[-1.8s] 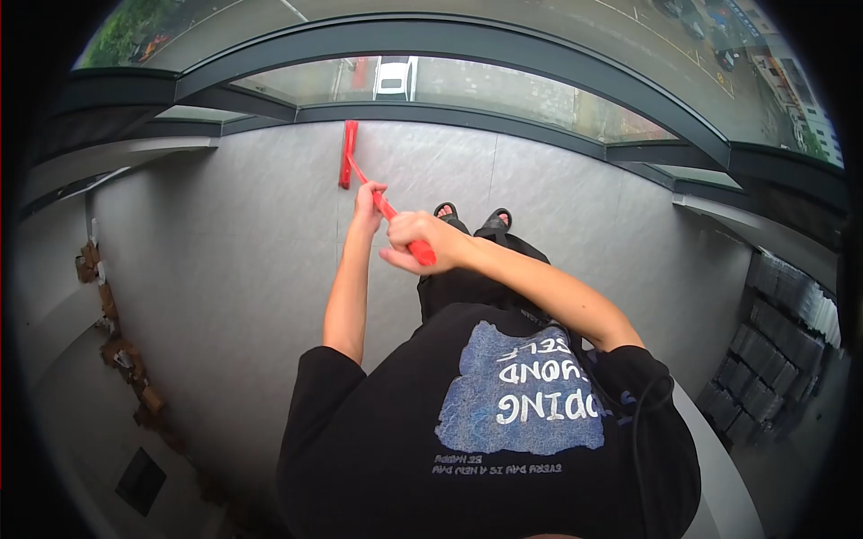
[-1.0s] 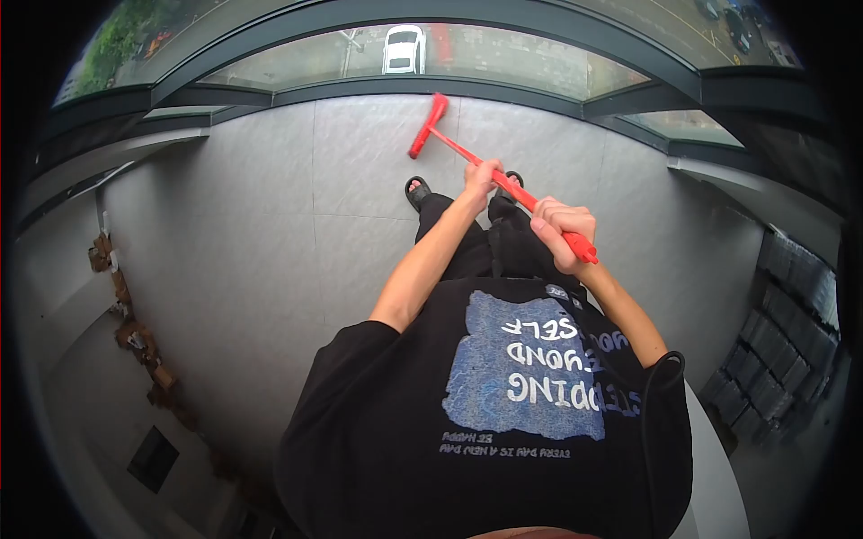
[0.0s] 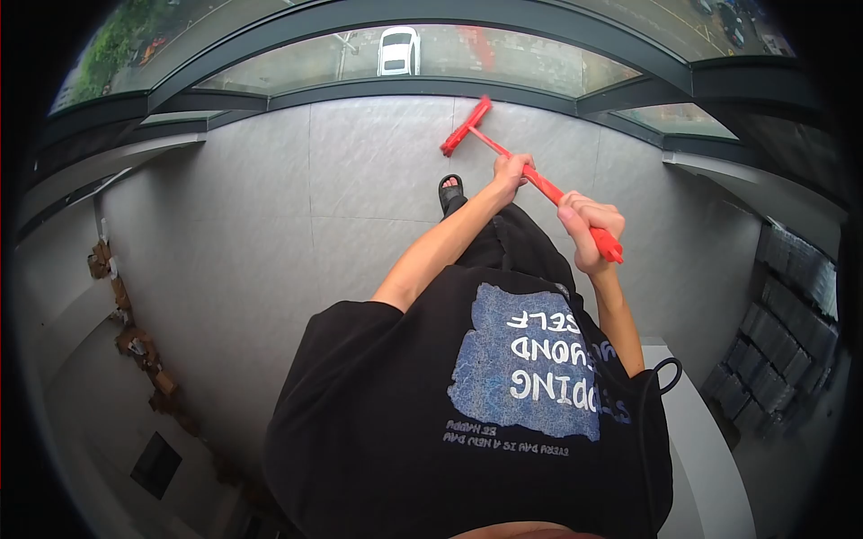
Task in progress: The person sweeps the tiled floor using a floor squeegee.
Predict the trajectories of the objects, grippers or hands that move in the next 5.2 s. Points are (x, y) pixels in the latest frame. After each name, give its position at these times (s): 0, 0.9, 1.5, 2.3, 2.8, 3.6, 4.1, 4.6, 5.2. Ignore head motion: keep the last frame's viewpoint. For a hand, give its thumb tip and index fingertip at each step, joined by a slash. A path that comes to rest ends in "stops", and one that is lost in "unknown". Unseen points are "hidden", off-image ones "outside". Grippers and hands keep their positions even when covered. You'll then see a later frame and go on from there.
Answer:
red long-handled floor squeegee: (499, 150) (491, 143) (392, 160) (457, 142) (428, 141) (622, 183) (621, 183) (615, 182) (509, 141)
left hand: (529, 162)/(528, 165) (524, 159)/(521, 162) (411, 165)/(411, 169) (483, 151)/(479, 154) (448, 131)/(444, 137) (781, 386)/(801, 343) (773, 404)/(803, 364) (564, 177)/(562, 190) (500, 149)/(494, 155)
right hand: (562, 208)/(576, 231) (573, 207)/(581, 229) (429, 220)/(451, 223) (540, 199)/(560, 217) (489, 163)/(495, 176) (649, 207)/(651, 219) (646, 207)/(647, 218) (650, 229)/(660, 245) (573, 199)/(588, 211)

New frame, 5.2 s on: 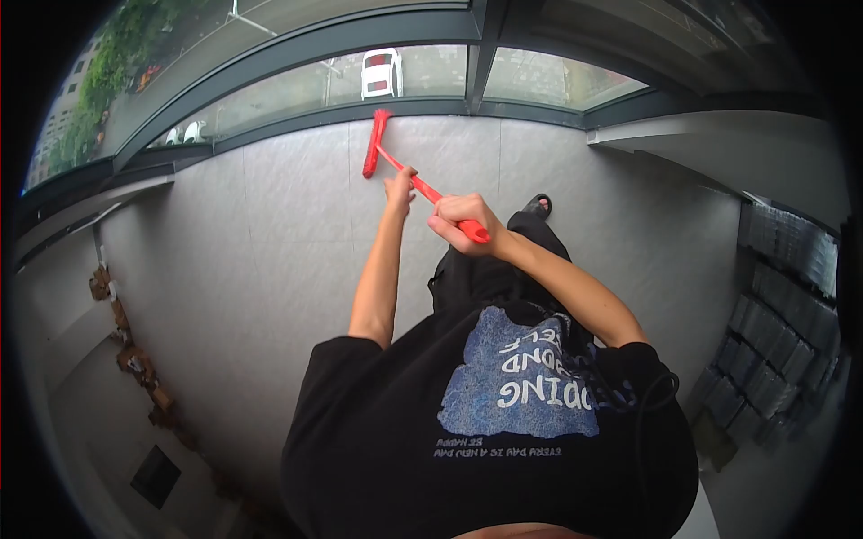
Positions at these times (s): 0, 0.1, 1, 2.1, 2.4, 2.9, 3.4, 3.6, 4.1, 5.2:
red long-handled floor squeegee: (399, 166) (394, 168) (467, 192) (612, 199) (573, 185) (624, 193) (657, 202) (643, 196) (648, 206) (674, 226)
left hand: (412, 170)/(409, 177) (414, 171)/(412, 176) (480, 190)/(474, 188) (609, 203)/(605, 200) (557, 183)/(550, 180) (787, 346)/(801, 352) (780, 355)/(784, 357) (743, 291)/(744, 289) (557, 196)/(575, 208) (654, 219)/(650, 214)
right hand: (439, 218)/(458, 229) (431, 229)/(452, 236) (554, 243)/(563, 255) (688, 251)/(690, 262) (652, 246)/(658, 251) (667, 216)/(667, 227) (709, 223)/(703, 237) (709, 221)/(705, 235) (668, 242)/(668, 246) (731, 287)/(732, 292)

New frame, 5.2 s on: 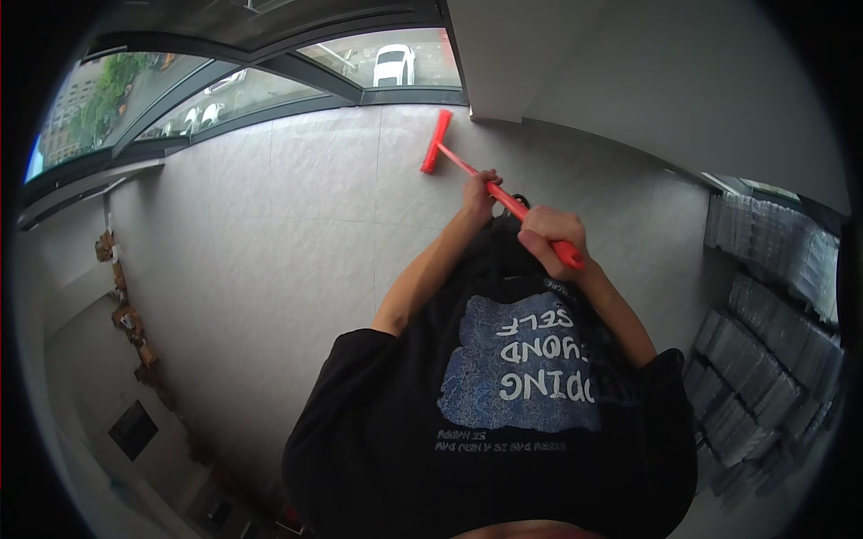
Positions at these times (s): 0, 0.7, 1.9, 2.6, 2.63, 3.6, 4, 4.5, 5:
red long-handled floor squeegee: (468, 167) (436, 163) (545, 176) (618, 196) (614, 193) (709, 229) (658, 212) (743, 245) (737, 251)
left hand: (491, 174)/(492, 171) (458, 163)/(453, 166) (543, 181)/(540, 180) (610, 191)/(607, 194) (606, 190)/(602, 193) (685, 226)/(681, 226) (631, 209)/(625, 206) (723, 241)/(720, 244) (706, 239)/(702, 237)
right hand: (528, 233)/(536, 242) (493, 189)/(501, 200) (602, 219)/(607, 229) (694, 266)/(696, 272) (689, 263)/(692, 269) (761, 294)/(766, 300) (716, 268)/(721, 274) (773, 296)/(775, 303) (771, 306)/(776, 307)

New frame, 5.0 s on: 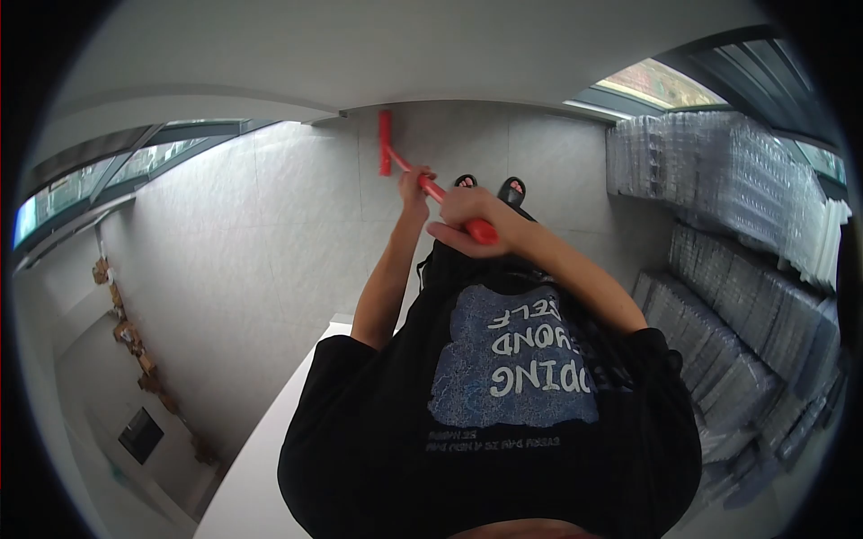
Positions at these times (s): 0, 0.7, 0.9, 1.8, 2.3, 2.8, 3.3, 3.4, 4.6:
red long-handled floor squeegee: (405, 164) (538, 153) (552, 155) (678, 210) (695, 218) (678, 243) (692, 305) (702, 319) (731, 354)
left hand: (421, 167)/(423, 167) (546, 173)/(548, 177) (554, 178)/(554, 178) (647, 212)/(646, 212) (661, 216)/(658, 216) (643, 245)/(641, 236) (656, 299)/(656, 295) (665, 307)/(667, 302) (697, 318)/(698, 315)
right hand: (438, 225)/(471, 226) (512, 224)/(539, 239) (537, 236)/(565, 253) (675, 294)/(686, 299) (722, 287)/(716, 301) (697, 314)/(686, 322) (693, 350)/(683, 368) (704, 357)/(694, 373) (753, 380)/(745, 387)

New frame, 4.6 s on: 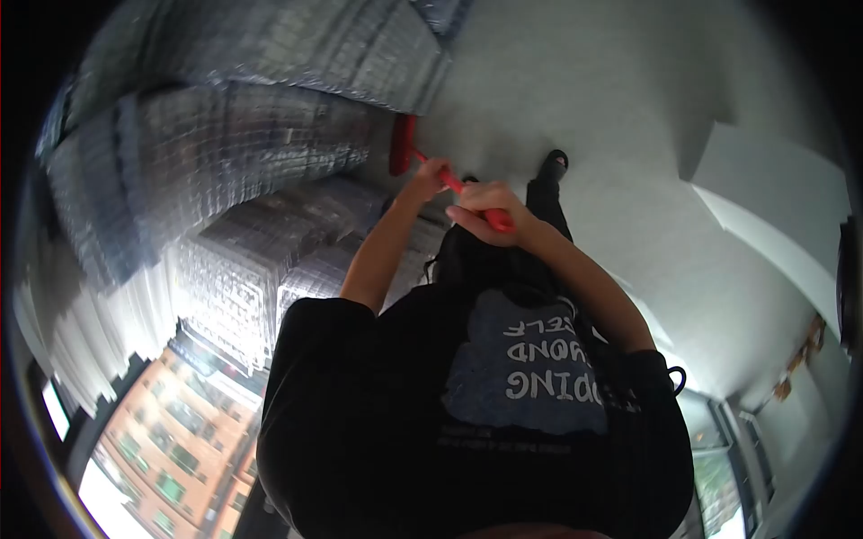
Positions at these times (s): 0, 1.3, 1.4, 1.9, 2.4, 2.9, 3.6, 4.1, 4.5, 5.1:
red long-handled floor squeegee: (422, 158) (506, 254) (491, 252) (555, 276) (605, 319) (597, 275) (618, 279) (653, 301) (681, 327) (642, 260)
left hand: (451, 176)/(448, 178) (483, 210)/(483, 214) (475, 204)/(475, 211) (560, 262)/(549, 257) (591, 290)/(589, 291) (583, 246)/(578, 248) (588, 246)/(589, 246) (638, 288)/(637, 288) (663, 314)/(661, 314) (613, 243)/(607, 241)
right hand: (458, 213)/(486, 218) (543, 315)/(551, 318) (529, 297)/(535, 303) (609, 357)/(604, 361) (634, 390)/(636, 392) (631, 349)/(631, 351) (650, 356)/(653, 357) (680, 367)/(681, 365) (699, 385)/(699, 391) (685, 350)/(682, 349)

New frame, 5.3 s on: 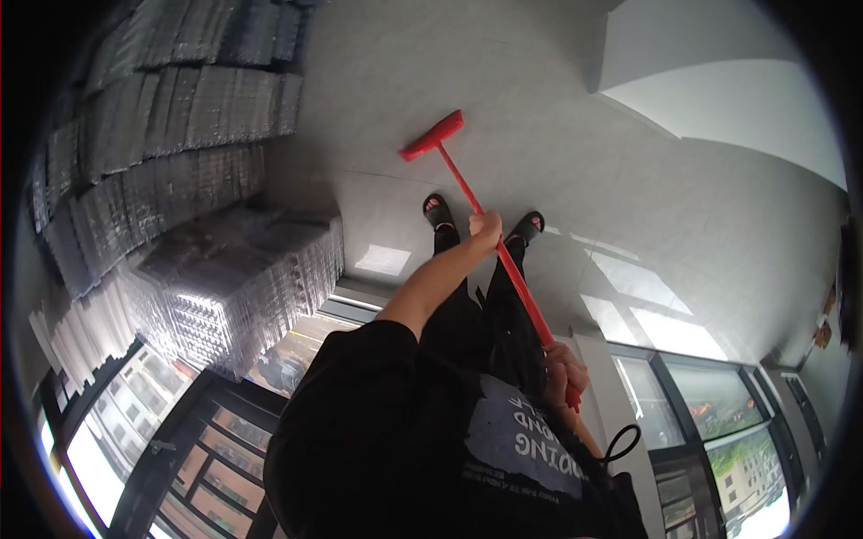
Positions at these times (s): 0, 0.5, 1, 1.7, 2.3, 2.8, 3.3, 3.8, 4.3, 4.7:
red long-handled floor squeegee: (475, 203) (507, 111) (538, 203) (529, 153) (375, 133) (368, 185) (262, 240) (359, 252) (594, 175) (644, 232)
left hand: (489, 209)/(491, 216) (504, 125)/(500, 129) (531, 212)/(528, 206) (536, 174)/(513, 158) (393, 138)/(390, 139) (411, 193)/(403, 186) (298, 218)/(299, 217) (396, 250)/(399, 245) (558, 165)/(552, 162) (513, 239)/(512, 219)
right hand: (561, 362)/(549, 362) (531, 226)/(536, 245) (564, 406)/(574, 374) (566, 280)/(563, 284) (430, 243)/(434, 239) (408, 253)/(407, 246) (269, 269)/(276, 269) (385, 317)/(397, 321) (577, 245)/(576, 256) (622, 270)/(617, 276)

